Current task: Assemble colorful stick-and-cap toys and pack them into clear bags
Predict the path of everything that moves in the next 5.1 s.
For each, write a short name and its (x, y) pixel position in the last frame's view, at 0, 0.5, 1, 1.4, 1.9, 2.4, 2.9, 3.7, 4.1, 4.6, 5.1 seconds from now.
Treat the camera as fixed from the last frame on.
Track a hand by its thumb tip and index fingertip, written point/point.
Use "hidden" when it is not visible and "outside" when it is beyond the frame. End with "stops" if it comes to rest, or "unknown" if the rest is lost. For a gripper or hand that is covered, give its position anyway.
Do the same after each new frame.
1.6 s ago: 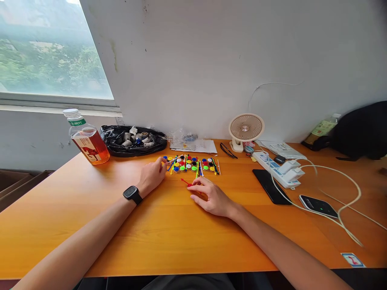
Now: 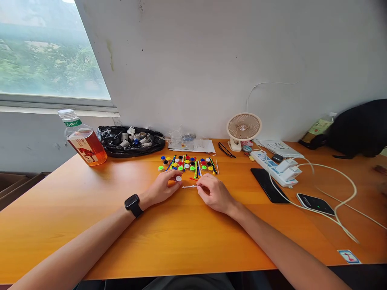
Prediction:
white plastic stick: (190, 187) (184, 183) (187, 189) (187, 189) (187, 192) (186, 192) (186, 194) (186, 184) (188, 180) (185, 176) (183, 175)
white round cap: (178, 179) (186, 186) (185, 186) (186, 188) (186, 192) (186, 192) (187, 192) (186, 181) (187, 177) (185, 176) (183, 175)
left hand: (181, 182)/(184, 177) (190, 194)/(191, 187) (190, 191)/(190, 186) (188, 192)/(192, 187) (188, 193)/(190, 190) (186, 194)/(189, 193) (189, 192)/(191, 188) (185, 180)/(185, 178) (187, 179)/(187, 175) (186, 177)/(186, 174) (182, 174)/(184, 172)
right hand: (198, 186)/(198, 191) (191, 188)/(190, 190) (193, 190)/(193, 193) (194, 191)/(193, 195) (195, 193)/(193, 196) (194, 193)/(191, 196) (197, 187)/(192, 189) (215, 171)/(214, 189) (213, 171)/(212, 189) (212, 169)/(211, 183) (201, 180)/(203, 180)

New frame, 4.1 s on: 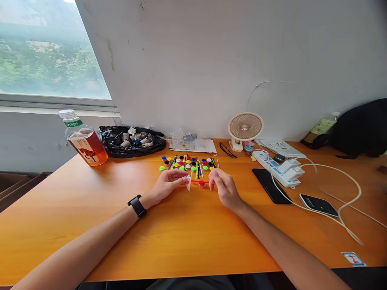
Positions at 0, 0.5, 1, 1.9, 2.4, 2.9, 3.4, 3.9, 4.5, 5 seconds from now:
red stick-and-cap toy: (202, 184) (201, 184) (202, 185) (196, 188) (199, 190) (198, 190) (196, 187) (194, 188) (192, 183) (190, 180)
white plastic stick: (189, 180) (187, 177) (185, 176) (186, 178) (186, 178) (179, 173) (185, 183) (187, 184) (188, 186) (184, 180)
white round cap: (189, 178) (187, 177) (184, 176) (186, 178) (186, 178) (179, 173) (184, 183) (186, 185) (188, 187) (185, 180)
left hand: (188, 179)/(188, 175) (187, 178)/(187, 174) (183, 175)/(185, 173) (186, 176)/(185, 176) (188, 177)/(185, 179) (177, 169)/(177, 171) (187, 183)/(185, 183) (189, 185)/(189, 187) (191, 195)/(191, 181) (180, 180)/(182, 177)
right hand: (215, 172)/(213, 190) (214, 170)/(213, 184) (202, 180)/(204, 181) (209, 171)/(204, 189) (226, 160)/(220, 187) (198, 187)/(202, 188) (196, 190)/(193, 186) (194, 192)/(193, 191) (193, 199)/(187, 185) (194, 197)/(188, 183)

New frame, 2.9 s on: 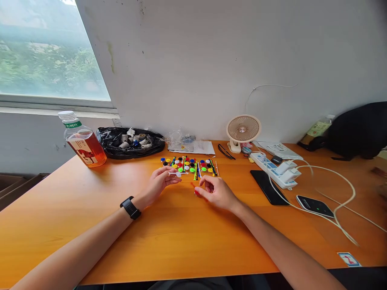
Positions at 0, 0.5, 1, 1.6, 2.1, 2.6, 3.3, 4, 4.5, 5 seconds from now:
red stick-and-cap toy: (197, 191) (195, 189) (193, 189) (191, 185) (189, 181) stops
white plastic stick: (178, 174) (184, 185) (186, 185) (187, 187) (182, 181) stops
white round cap: (178, 174) (183, 184) (185, 186) (187, 188) (183, 181) stops
left hand: (176, 170)/(176, 172) (186, 184)/(184, 184) (188, 186)/(188, 189) (190, 196)/(189, 183) (178, 181)/(181, 178) (167, 172)/(168, 168) (164, 167)/(168, 166) (170, 175)/(173, 172) stops
right hand: (196, 188)/(201, 189) (195, 191)/(192, 187) (193, 193)/(192, 192) (192, 200)/(186, 187) (193, 199)/(187, 184) (195, 196)/(189, 185) (194, 197)/(189, 187) (194, 198)/(189, 188) stops

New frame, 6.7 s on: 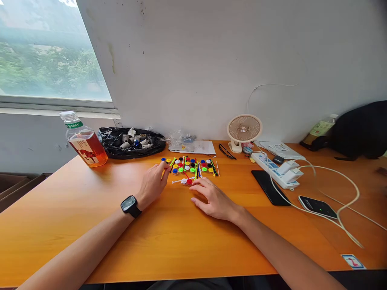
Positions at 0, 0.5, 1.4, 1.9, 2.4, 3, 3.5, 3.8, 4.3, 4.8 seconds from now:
green plastic stick: (163, 173) (196, 193) (202, 187) (199, 186) (196, 185) (187, 198) stops
left hand: (168, 169)/(169, 171) (189, 198)/(191, 200) (189, 199)/(198, 197) (194, 203)/(194, 200) (193, 202)/(184, 198) (191, 200)/(189, 199) stops
right hand: (193, 199)/(189, 192) (195, 188)/(192, 187) (206, 178)/(205, 184) (205, 177)/(206, 186) (204, 181)/(206, 189) (194, 195)/(194, 199) stops

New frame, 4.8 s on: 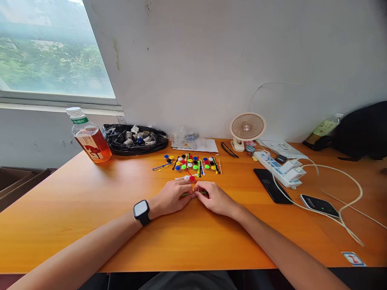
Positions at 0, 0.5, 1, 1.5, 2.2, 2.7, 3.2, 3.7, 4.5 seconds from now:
green plastic stick: (193, 194) (193, 195) (192, 194) (191, 194) (196, 181) (192, 181) (191, 184) stops
green round cap: hidden (193, 194) (193, 194) (192, 193) (198, 181) (192, 181) (192, 184) stops
left hand: (194, 195)/(192, 198) (184, 175)/(185, 177) (183, 174)/(186, 175) (185, 176)/(187, 179) (187, 180)/(192, 179) (184, 172)/(189, 176) (191, 188)/(190, 178) (190, 187)/(191, 180) (191, 189)/(193, 182)
right hand: (197, 193)/(196, 195) (201, 181)/(206, 198) (196, 193)/(195, 188) (195, 196)/(194, 194) (204, 181)/(199, 182) (198, 182)/(194, 183) (197, 185)/(193, 181) (196, 184)/(194, 185) (195, 187)/(191, 179)

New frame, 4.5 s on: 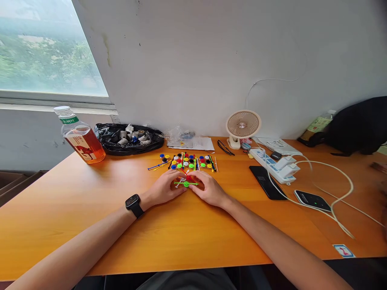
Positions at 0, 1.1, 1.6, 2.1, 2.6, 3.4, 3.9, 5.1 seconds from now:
left hand: (187, 188)/(188, 180) (187, 188)/(186, 179) (186, 188)/(186, 180) (187, 189)/(187, 182) (186, 189)/(186, 174) (172, 185)/(182, 173) stops
right hand: (190, 186)/(186, 178) (191, 188)/(186, 178) (192, 188)/(188, 178) (191, 188)/(186, 183) (192, 187)/(189, 176) (201, 188)/(193, 183) (200, 188)/(191, 182) (197, 187)/(192, 182)

